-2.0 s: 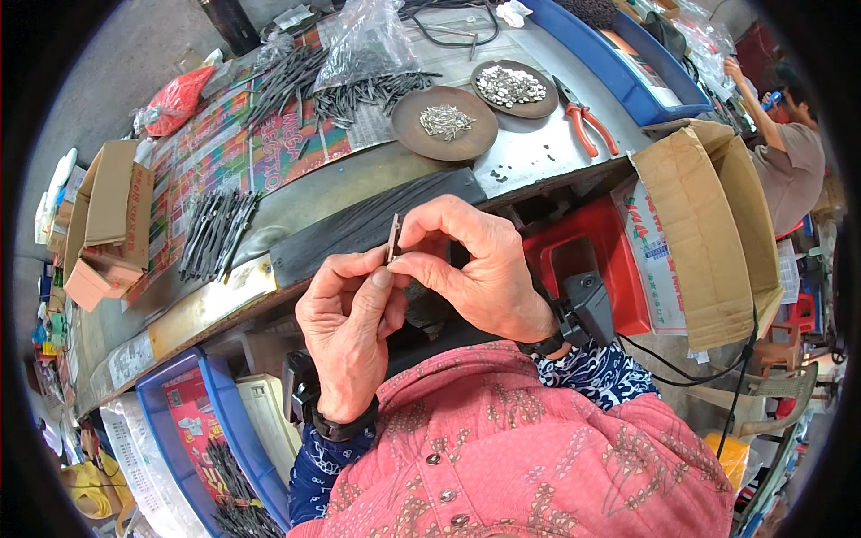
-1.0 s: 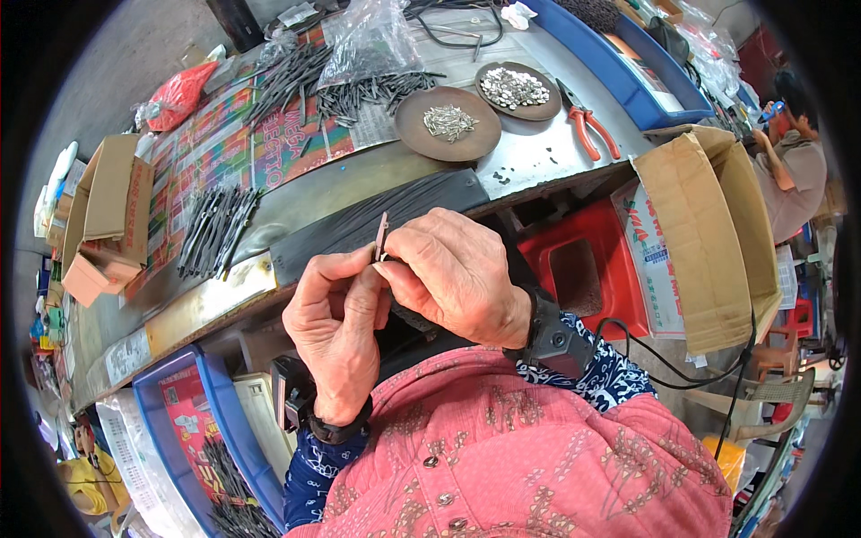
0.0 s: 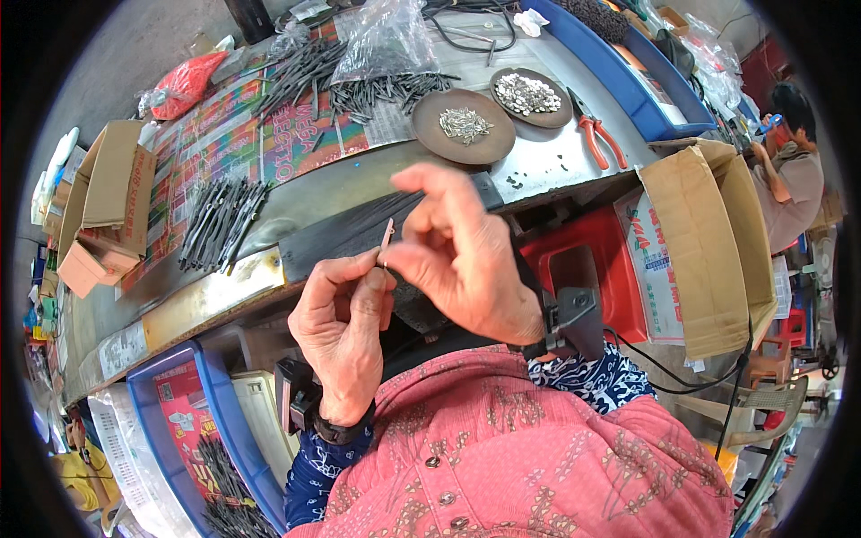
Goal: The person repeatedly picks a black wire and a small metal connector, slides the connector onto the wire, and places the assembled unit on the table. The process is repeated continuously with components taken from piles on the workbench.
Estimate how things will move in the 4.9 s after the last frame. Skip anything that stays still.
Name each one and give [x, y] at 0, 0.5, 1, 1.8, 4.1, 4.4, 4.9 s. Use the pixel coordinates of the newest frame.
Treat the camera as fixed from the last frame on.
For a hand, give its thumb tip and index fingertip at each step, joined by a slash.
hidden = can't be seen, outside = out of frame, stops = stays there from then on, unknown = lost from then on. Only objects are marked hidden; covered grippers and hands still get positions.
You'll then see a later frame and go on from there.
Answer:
black wire piece with metal connector: [385, 246] [383, 249] [390, 246] [388, 239] [394, 238] [383, 235] [234, 230]
left hand: [376, 272]/[376, 258] [374, 274]/[371, 260] [380, 275]/[379, 265] [377, 264]/[378, 254] [381, 269]/[382, 248] [377, 274]/[374, 257] [237, 237]/[235, 225]
right hand: [383, 249]/[399, 179] [384, 241]/[403, 175] [376, 254]/[408, 264] [383, 241]/[408, 237] [381, 255]/[403, 252] [373, 248]/[396, 255] [443, 190]/[456, 188]

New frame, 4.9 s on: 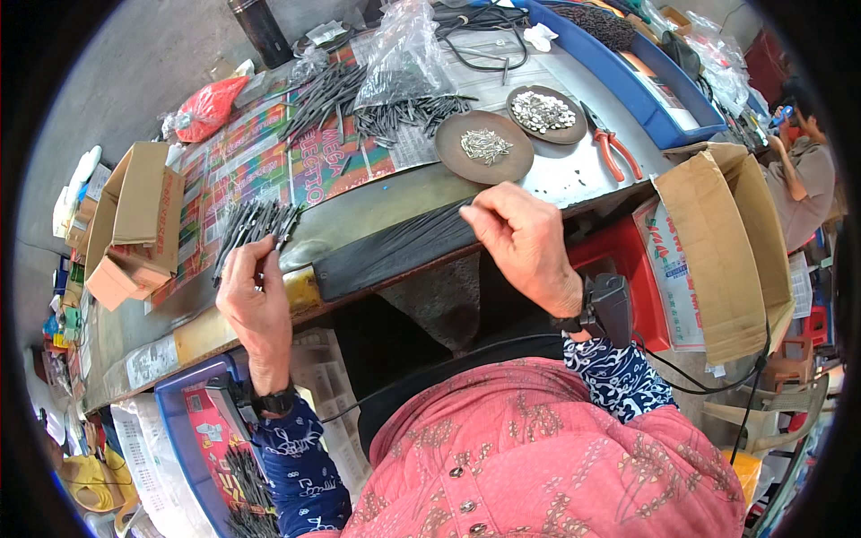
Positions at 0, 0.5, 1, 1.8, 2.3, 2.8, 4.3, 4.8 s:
black wire piece: hidden hidden hidden hidden [324, 125] [406, 189] [439, 273] [436, 268]
small metal connector pin: hidden hidden hidden hidden hidden [482, 203] [445, 257] [443, 256]
left hand: [270, 257]/[269, 246] [265, 245]/[266, 237] [300, 212]/[297, 209] [335, 127]/[327, 129] [328, 133]/[320, 136] [399, 207]/[395, 193] [443, 296]/[445, 278] [429, 291]/[427, 269]
right hand: [467, 211]/[480, 208] [489, 186]/[497, 158] [489, 190]/[494, 171] [494, 186]/[500, 182] [495, 187]/[501, 183] [490, 211]/[495, 203] [455, 257]/[460, 248] [451, 259]/[451, 253]

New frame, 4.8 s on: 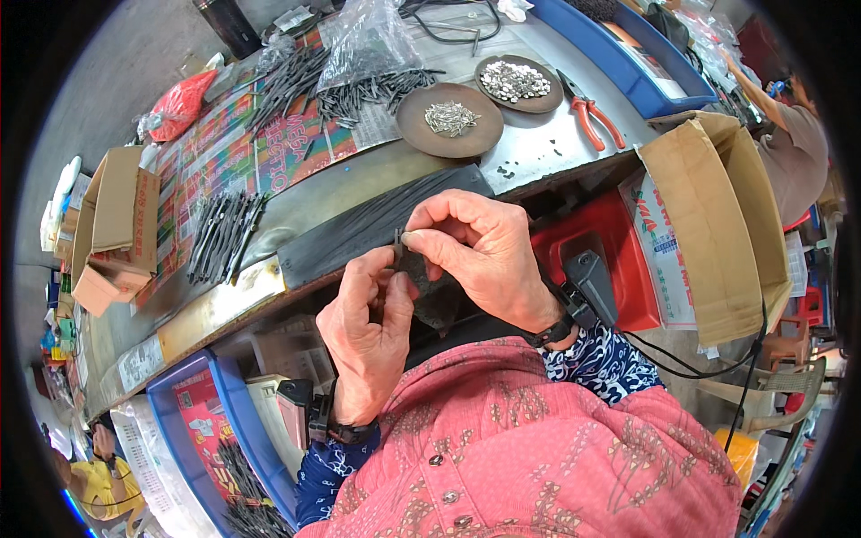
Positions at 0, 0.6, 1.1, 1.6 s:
black wire piece: [398, 249] [401, 253] [395, 241] [345, 235]
left hand: [392, 274]/[389, 251] [398, 279]/[397, 254] [400, 256]/[398, 246] [345, 240]/[345, 245]
right hand: [411, 239]/[411, 233] [411, 235]/[409, 236] [404, 238]/[399, 231] [370, 190]/[368, 181]

